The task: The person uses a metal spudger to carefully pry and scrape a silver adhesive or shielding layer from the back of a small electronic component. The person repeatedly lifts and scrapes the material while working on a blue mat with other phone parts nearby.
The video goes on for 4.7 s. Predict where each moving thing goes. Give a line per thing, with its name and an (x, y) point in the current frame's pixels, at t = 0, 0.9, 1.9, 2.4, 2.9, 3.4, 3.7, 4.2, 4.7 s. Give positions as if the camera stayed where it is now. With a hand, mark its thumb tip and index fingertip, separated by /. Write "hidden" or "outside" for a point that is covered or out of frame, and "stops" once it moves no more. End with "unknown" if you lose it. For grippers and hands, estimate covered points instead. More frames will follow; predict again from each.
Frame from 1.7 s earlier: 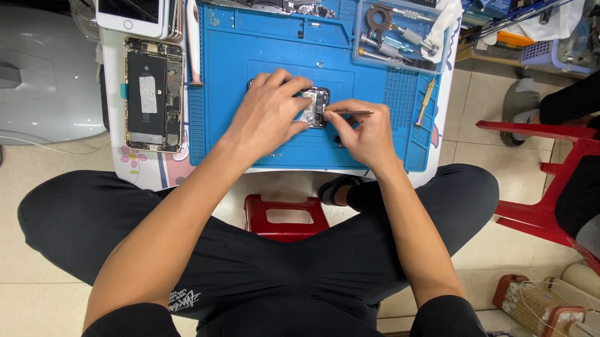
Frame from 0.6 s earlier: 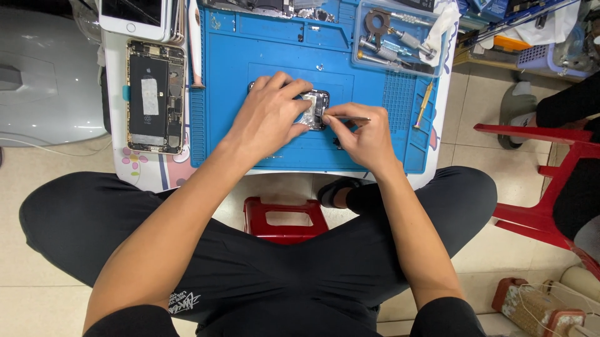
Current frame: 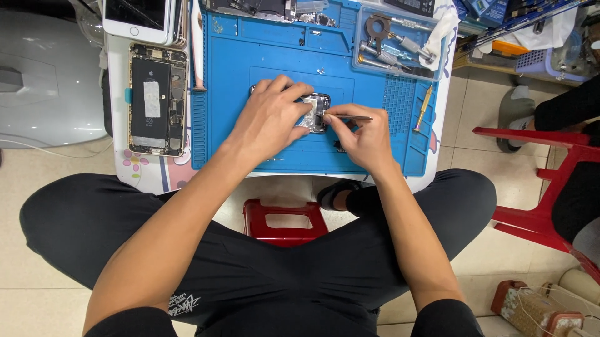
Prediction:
metal tweezers: (348, 117) (347, 118) (346, 120) (347, 121) (345, 121) (346, 119) (354, 118) (363, 110) (377, 109)
left hand: (302, 131)/(308, 112) (303, 132)/(308, 112) (302, 132)/(307, 112) (303, 131)/(308, 111) (302, 131)/(308, 111) (302, 131)/(309, 112) (303, 129)/(309, 111) (325, 120)/(322, 122) (229, 43)/(239, 48)
right hand: (330, 114)/(325, 114) (330, 114)/(326, 114) (328, 117)/(324, 117) (329, 116)/(324, 116) (329, 118)/(324, 117) (331, 117)/(324, 117) (331, 112)/(327, 113) (345, 111)/(339, 113) (353, 109)/(350, 114)

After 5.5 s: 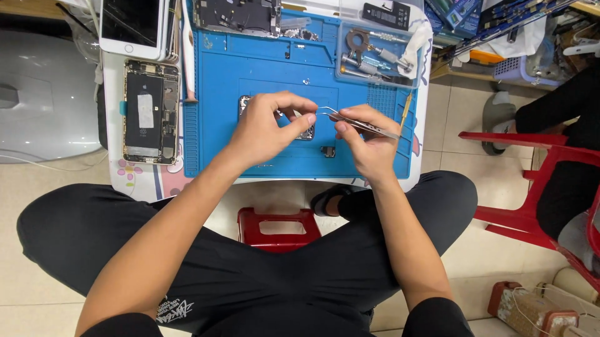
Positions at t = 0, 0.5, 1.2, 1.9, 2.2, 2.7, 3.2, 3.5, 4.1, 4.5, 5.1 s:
metal tweezers: (361, 125) (343, 154) (354, 137) (362, 123) (366, 109) (340, 122) (326, 126) stops
left hand: (311, 119)/(317, 109) (307, 120)/(308, 126) (208, 34)/(200, 32) (235, 39)/(220, 40) (292, 142)/(290, 112) (289, 136)/(291, 116) stops
right hand: (334, 122)/(340, 113) (326, 131)/(317, 137) (334, 119)/(334, 117) (345, 112)/(344, 109) (344, 102)/(347, 96) (316, 123)/(319, 120) (311, 125)/(312, 127) stops

